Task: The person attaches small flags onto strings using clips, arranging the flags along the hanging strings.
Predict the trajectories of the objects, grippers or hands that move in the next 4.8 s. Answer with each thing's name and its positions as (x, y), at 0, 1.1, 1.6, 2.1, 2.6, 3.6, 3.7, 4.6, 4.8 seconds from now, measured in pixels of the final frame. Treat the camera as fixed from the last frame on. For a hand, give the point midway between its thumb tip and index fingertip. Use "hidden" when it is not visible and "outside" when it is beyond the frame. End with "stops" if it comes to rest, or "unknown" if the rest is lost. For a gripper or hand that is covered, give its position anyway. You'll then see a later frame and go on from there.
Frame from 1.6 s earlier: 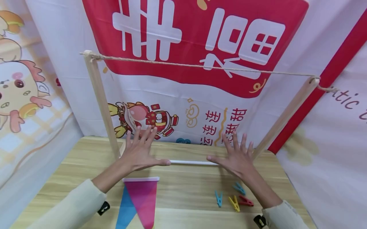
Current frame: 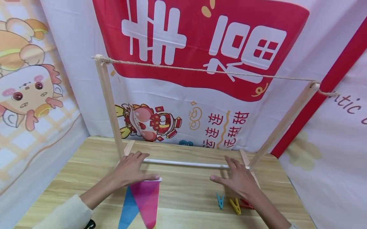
pink triangular flag: (147, 198) (147, 198) (147, 198) (147, 194) (150, 184) (154, 164) (154, 161) (155, 137) (156, 134)
light blue clothespin: (220, 202) (220, 202) (220, 202) (221, 198) (218, 183) (216, 152) (215, 149) (209, 121) (207, 116)
left hand: (151, 165) (142, 182) (139, 181) (141, 177) (144, 167) (142, 145) (142, 143) (138, 119) (139, 115)
right hand: (216, 164) (213, 195) (213, 196) (212, 193) (211, 183) (208, 153) (208, 150) (199, 124) (197, 117)

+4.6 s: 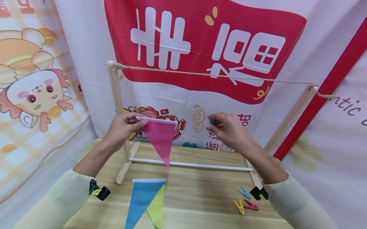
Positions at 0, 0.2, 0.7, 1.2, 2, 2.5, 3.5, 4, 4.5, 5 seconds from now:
pink triangular flag: (161, 136) (162, 134) (165, 122) (165, 117) (164, 107) (159, 101) (159, 98) (158, 97) (156, 95) (155, 94)
light blue clothespin: (212, 122) (210, 117) (201, 105) (192, 98) (182, 80) (175, 71) (164, 61) (160, 64) (155, 64) (154, 67)
left hand: (145, 120) (146, 116) (147, 104) (147, 98) (144, 87) (137, 79) (137, 77) (135, 73) stops
right hand: (203, 124) (201, 119) (193, 102) (184, 93) (175, 74) (170, 63) (160, 51) (155, 53) (150, 52) (147, 57)

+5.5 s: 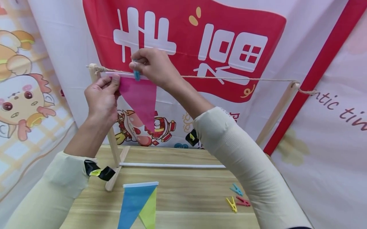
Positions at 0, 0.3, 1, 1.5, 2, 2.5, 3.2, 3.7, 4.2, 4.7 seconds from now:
left hand: (117, 73) (117, 73) (118, 77) (122, 87) (125, 92) (131, 103) (135, 116) (138, 125) (141, 130) (144, 137)
right hand: (128, 65) (129, 64) (141, 63) (150, 75) (161, 90) (175, 111) (192, 129) (199, 138) (203, 146) (209, 152)

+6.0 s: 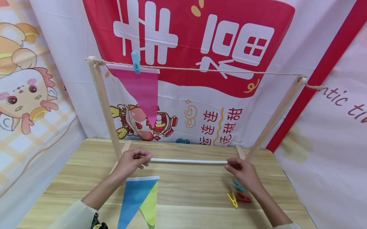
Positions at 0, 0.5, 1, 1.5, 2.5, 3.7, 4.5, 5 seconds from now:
blue triangular flag: (135, 197) (135, 197) (135, 197) (135, 197) (135, 196) (136, 191) (138, 183) (142, 176)
light blue clothespin: (238, 186) (238, 186) (238, 186) (238, 186) (237, 183) (234, 175) (234, 170) (233, 163)
left hand: (148, 155) (144, 161) (140, 166) (138, 173) (138, 178) (138, 171) (137, 163) (141, 158)
right hand: (223, 163) (227, 169) (228, 175) (229, 178) (228, 182) (227, 173) (226, 168) (225, 159)

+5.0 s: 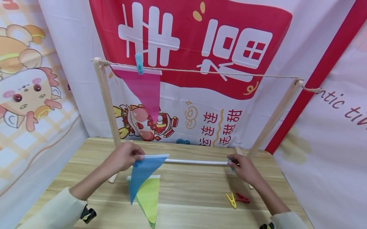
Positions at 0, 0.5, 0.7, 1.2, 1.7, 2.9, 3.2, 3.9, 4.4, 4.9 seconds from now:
blue triangular flag: (143, 172) (153, 165) (158, 162) (166, 155) (170, 147) (169, 122) (173, 112) (174, 107) (174, 105) (176, 98)
light blue clothespin: (231, 162) (229, 150) (228, 145) (223, 135) (221, 128) (218, 116) (217, 113) (210, 101) (203, 92) (201, 81)
left hand: (142, 157) (150, 154) (151, 151) (157, 145) (161, 135) (159, 110) (160, 103) (162, 95) (161, 89) (161, 84)
right hand: (224, 160) (223, 146) (221, 141) (217, 133) (215, 127) (210, 114) (209, 110) (202, 98) (195, 88) (192, 75)

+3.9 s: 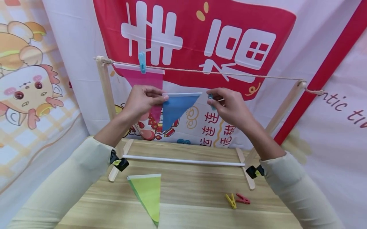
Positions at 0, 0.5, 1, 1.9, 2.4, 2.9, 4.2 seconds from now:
blue triangular flag: (176, 107) (176, 104) (178, 98) (180, 93) (178, 92) stops
light blue clothespin: (212, 101) (206, 92) (203, 82) (196, 65) (193, 62) (186, 67) (187, 69)
left hand: (164, 95) (164, 89) (164, 84) (165, 76) (165, 73) stops
right hand: (204, 98) (197, 89) (195, 75) (191, 55) (189, 49) (182, 53) (186, 60)

